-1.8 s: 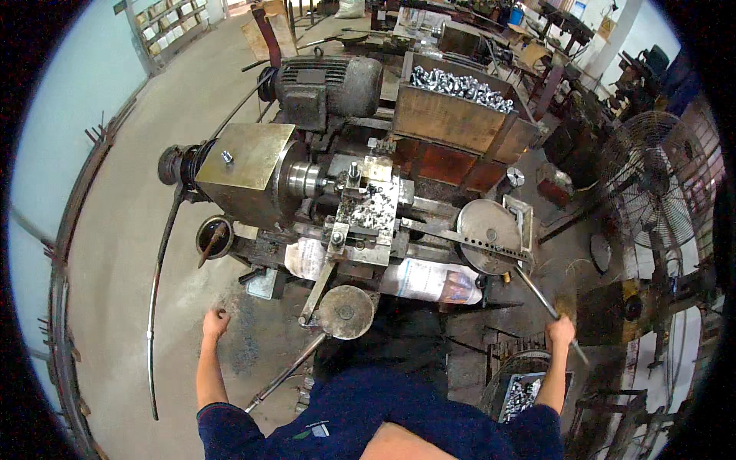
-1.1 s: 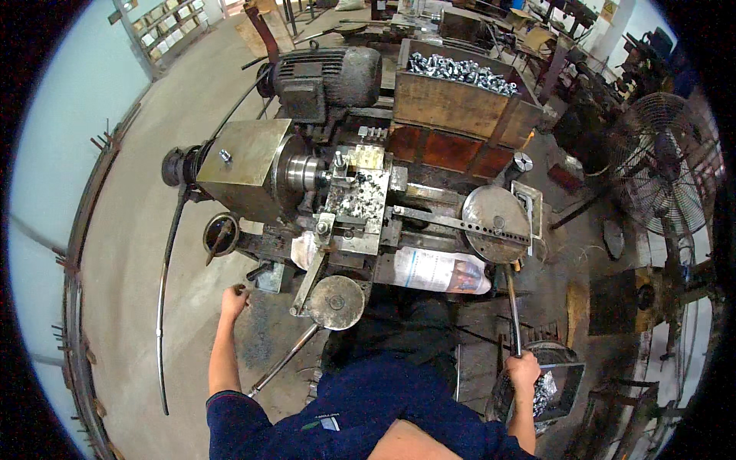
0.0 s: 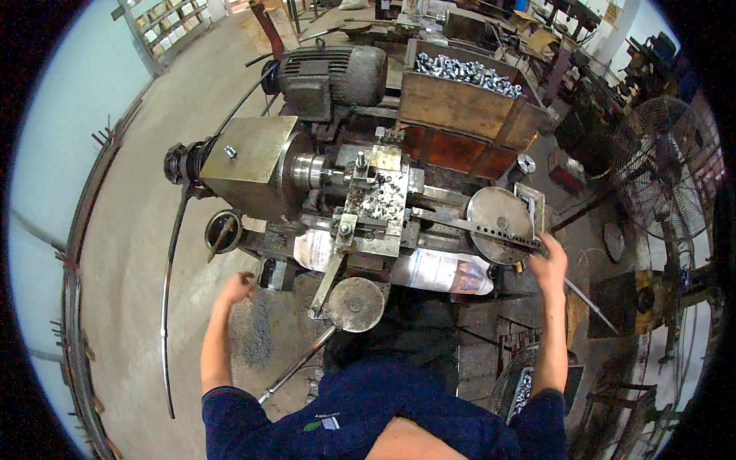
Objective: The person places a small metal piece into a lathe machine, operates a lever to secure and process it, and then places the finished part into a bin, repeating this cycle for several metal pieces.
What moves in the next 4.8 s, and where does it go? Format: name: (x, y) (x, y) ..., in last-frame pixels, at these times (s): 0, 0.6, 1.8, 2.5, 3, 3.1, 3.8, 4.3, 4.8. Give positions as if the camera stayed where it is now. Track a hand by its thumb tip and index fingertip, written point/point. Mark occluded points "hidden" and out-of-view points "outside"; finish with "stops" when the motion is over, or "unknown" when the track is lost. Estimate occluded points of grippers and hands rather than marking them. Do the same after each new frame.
long curved clamping lever: (167, 276) (185, 279) (189, 240) (180, 250) (182, 260) (183, 259) (180, 272) (181, 276) (148, 279)
small metal piece: hidden hidden hidden (533, 374) (543, 377) (553, 378) (336, 171) (326, 170) (326, 174)
left hand: (250, 283)/(247, 276) (196, 306)/(184, 311) (196, 294)/(202, 287) (185, 277)/(189, 275) (193, 284)/(197, 278) (193, 285)/(198, 279) (201, 310)/(187, 298) (198, 313)/(187, 307) (154, 291)/(150, 287)
right hand: (531, 258)/(538, 232) (329, 200)/(329, 189) (571, 364)/(575, 358) (533, 368)/(537, 370) (544, 377)/(547, 377) (555, 375)/(554, 376) (352, 199)/(349, 184) (327, 186)/(333, 176) (348, 181)/(347, 167)

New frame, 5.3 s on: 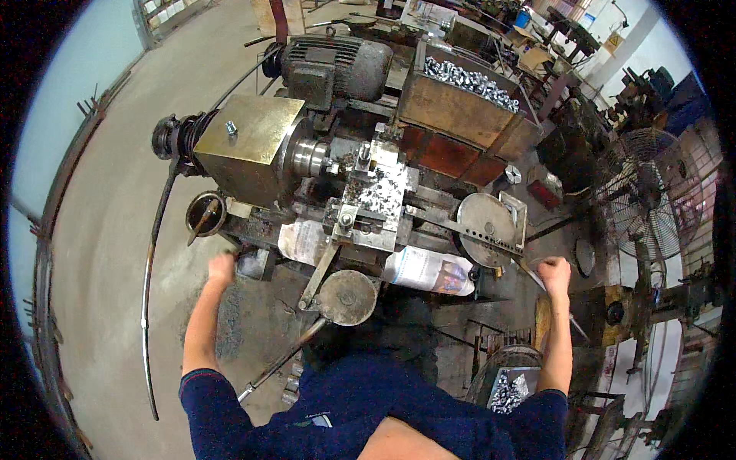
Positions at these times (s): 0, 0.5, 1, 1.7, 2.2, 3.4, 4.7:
steel feed lever with perforated bar: (543, 285) (524, 306) (497, 313) (547, 283) (546, 286) (564, 300) (564, 300)
long curved clamping lever: (149, 264) (149, 264) (149, 264) (149, 264) (149, 264) (182, 229) (202, 216)
black switch handle: (238, 255) (247, 254) (247, 254) (256, 254) (251, 259) (256, 256) (256, 256)
small metal piece: (332, 163) (332, 163) (332, 163) (332, 163) (332, 163) (502, 103) hidden
left hand: (242, 268)/(239, 256) (227, 289)/(224, 283) (232, 278)/(229, 271) (263, 258)/(253, 263) (250, 271)/(244, 265) (191, 262)/(191, 259) (194, 257)/(197, 247)
right hand: (546, 271)/(549, 266) (532, 339)/(539, 338) (494, 362)/(501, 362) (560, 292)/(564, 290) (538, 285)/(548, 269) (490, 128)/(494, 110) (511, 385)/(517, 386)

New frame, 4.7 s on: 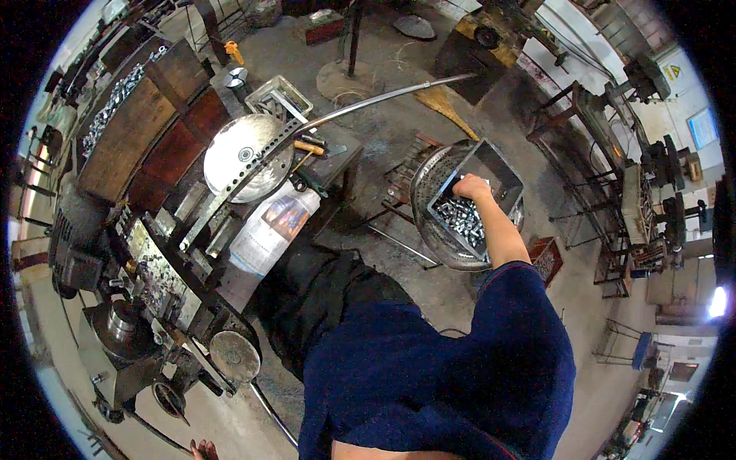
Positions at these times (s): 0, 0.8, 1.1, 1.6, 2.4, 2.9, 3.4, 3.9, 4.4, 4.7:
steel feed lever with perforated bar: (377, 100) (377, 100) (377, 100) (377, 100) (377, 100) (377, 100) (369, 109) (374, 151) (359, 176) (370, 153)
long curved clamping lever: (161, 435) (176, 439) (182, 441) (194, 443) (193, 442) (198, 459) stops
small metal piece: (459, 189) (473, 181) (469, 142) (126, 305) (124, 303) (130, 298) stops
left hand: (193, 450)/(189, 440) (196, 444)/(197, 436) (199, 444)/(199, 436) (223, 449)/(210, 454) outside (198, 436)/(192, 439) (219, 384)/(210, 380) (258, 412)/(255, 409) (245, 398)/(240, 395) (232, 400)/(226, 399)
right hand: (459, 192)/(466, 183) (469, 185)/(478, 184) (474, 138)/(466, 138) (154, 300)/(143, 296) (138, 309)/(136, 299) (139, 274)/(125, 272) (346, 108)/(337, 95) (423, 170)/(425, 157) (414, 213)/(418, 201) (417, 167)/(423, 158)

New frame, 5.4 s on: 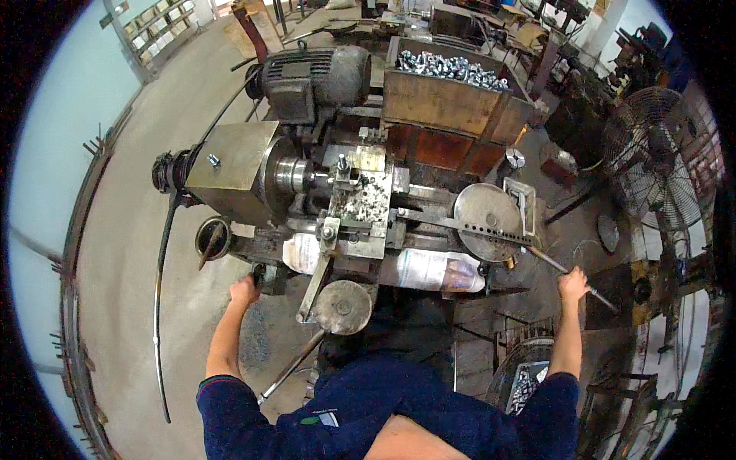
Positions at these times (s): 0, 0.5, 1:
long curved clamping lever: (159, 282) (159, 282) (176, 282)
small metal piece: (319, 176) (319, 176) (301, 176)
left hand: (262, 286)/(253, 282) (185, 264)/(181, 255) (186, 313)/(180, 320)
right hand: (567, 279)/(575, 270) (393, 211)/(383, 181) (311, 203)/(310, 193)

